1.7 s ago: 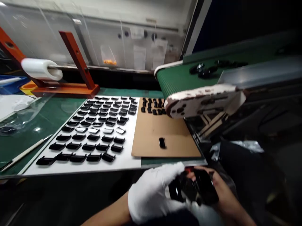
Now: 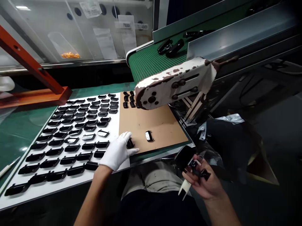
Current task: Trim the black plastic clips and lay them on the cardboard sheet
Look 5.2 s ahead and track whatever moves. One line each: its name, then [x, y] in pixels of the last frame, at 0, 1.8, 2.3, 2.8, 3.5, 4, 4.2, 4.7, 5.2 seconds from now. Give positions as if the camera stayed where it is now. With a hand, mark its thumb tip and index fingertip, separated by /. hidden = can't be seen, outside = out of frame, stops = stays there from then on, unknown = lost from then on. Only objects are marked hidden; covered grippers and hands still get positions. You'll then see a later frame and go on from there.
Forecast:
glossy black plastic clip: [184, 158] hidden hidden hidden [166, 166] [151, 185] [153, 187] [158, 189] [159, 185]
white-handled trimming knife: [186, 185] hidden hidden hidden hidden [205, 167] [207, 169] [209, 169] [210, 166]
left hand: [139, 149]/[135, 136] [146, 216]/[143, 195] unknown

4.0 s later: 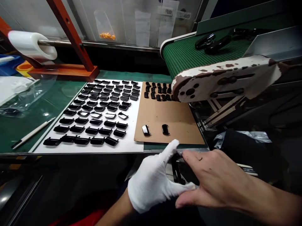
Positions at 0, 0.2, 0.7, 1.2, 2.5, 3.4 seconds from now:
glossy black plastic clip: [176, 169] [176, 173] [180, 176] [180, 173] [180, 171] [182, 165]
white-handled trimming knife: [243, 168] [243, 171] [245, 171] [241, 170] [239, 169] [233, 168]
left hand: [193, 190]/[176, 139] [192, 193]/[179, 141] [197, 194]/[181, 146] [195, 190]/[180, 146] [192, 187]/[180, 144] [195, 182]/[179, 142]
right hand: [174, 207]/[186, 167] [174, 210]/[188, 169] [178, 203]/[190, 172] [177, 196]/[191, 173] [177, 198]/[190, 172] [181, 193]/[191, 175]

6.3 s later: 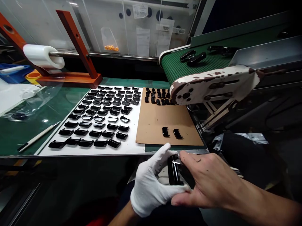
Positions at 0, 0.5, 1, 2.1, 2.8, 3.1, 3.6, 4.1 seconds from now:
glossy black plastic clip: [174, 171] [172, 168] [166, 163] [161, 149] [141, 174] [134, 187] [130, 181] hidden
white-handled trimming knife: [235, 171] [227, 163] [217, 157] [190, 120] [195, 131] stops
red-handled screwdriver: [194, 155] [194, 155] [194, 155] [194, 155] [197, 162] [196, 163] [195, 164] [179, 210]
left hand: [188, 189]/[169, 143] [185, 182]/[168, 145] [178, 173]/[162, 145] [169, 158]/[157, 130] [150, 185]/[138, 152] [131, 215]/[132, 163] [112, 187]/[130, 162] [126, 185]/[118, 175]
right hand: [171, 204]/[185, 169] [172, 192]/[182, 167] [166, 184]/[177, 165] [189, 123]/[190, 120] [197, 165]/[198, 160] [197, 165]/[197, 162] [193, 164]/[194, 161] [191, 203]/[182, 207]

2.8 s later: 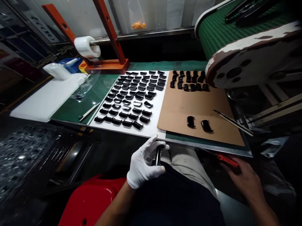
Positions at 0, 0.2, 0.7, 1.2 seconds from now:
glossy black plastic clip: [158, 156] [150, 168] [148, 161] hidden
red-handled screwdriver: [227, 161] [226, 164] [225, 165] [194, 201]
left hand: [166, 169]/[157, 136] [146, 188]/[150, 145] [131, 161]/[149, 143] [145, 161]/[139, 151]
right hand: [226, 164]/[229, 159] [226, 164]/[227, 161] [221, 162]/[223, 159] [210, 199]/[199, 198]

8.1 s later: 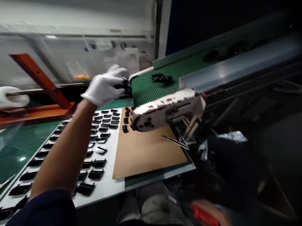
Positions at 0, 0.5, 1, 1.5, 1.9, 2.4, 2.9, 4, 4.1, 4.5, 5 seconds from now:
glossy black plastic clip: [126, 87] [104, 205] outside outside hidden outside outside outside outside outside [117, 172]
glossy black plastic clip: [126, 90] [86, 205] [111, 205] [109, 217] outside [155, 218] outside outside outside outside [150, 198]
left hand: [127, 91]/[127, 85] [102, 202]/[100, 191] [124, 204]/[124, 191] [125, 214]/[137, 201] [141, 219]/outside outside/[134, 198] outside/[155, 216] outside/[137, 219] outside/[137, 217] outside unknown

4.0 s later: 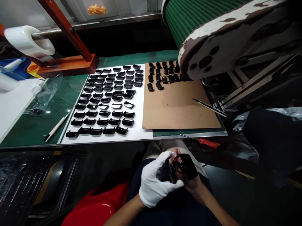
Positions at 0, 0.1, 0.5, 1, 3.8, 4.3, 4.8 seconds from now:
glossy black plastic clip: [167, 171] [165, 170] [164, 173] [158, 111] stops
glossy black plastic clip: [187, 166] [183, 167] [171, 171] [191, 140] [162, 110] stops
pair of black clips on a sprue: outside outside outside outside outside outside [173, 158]
left hand: [180, 183]/[169, 154] [180, 182]/[168, 152] [163, 174]/[166, 168] unknown
right hand: [175, 164]/[173, 165] [172, 163]/[170, 161] [177, 170]/[180, 175] [196, 138]/[191, 143] unknown

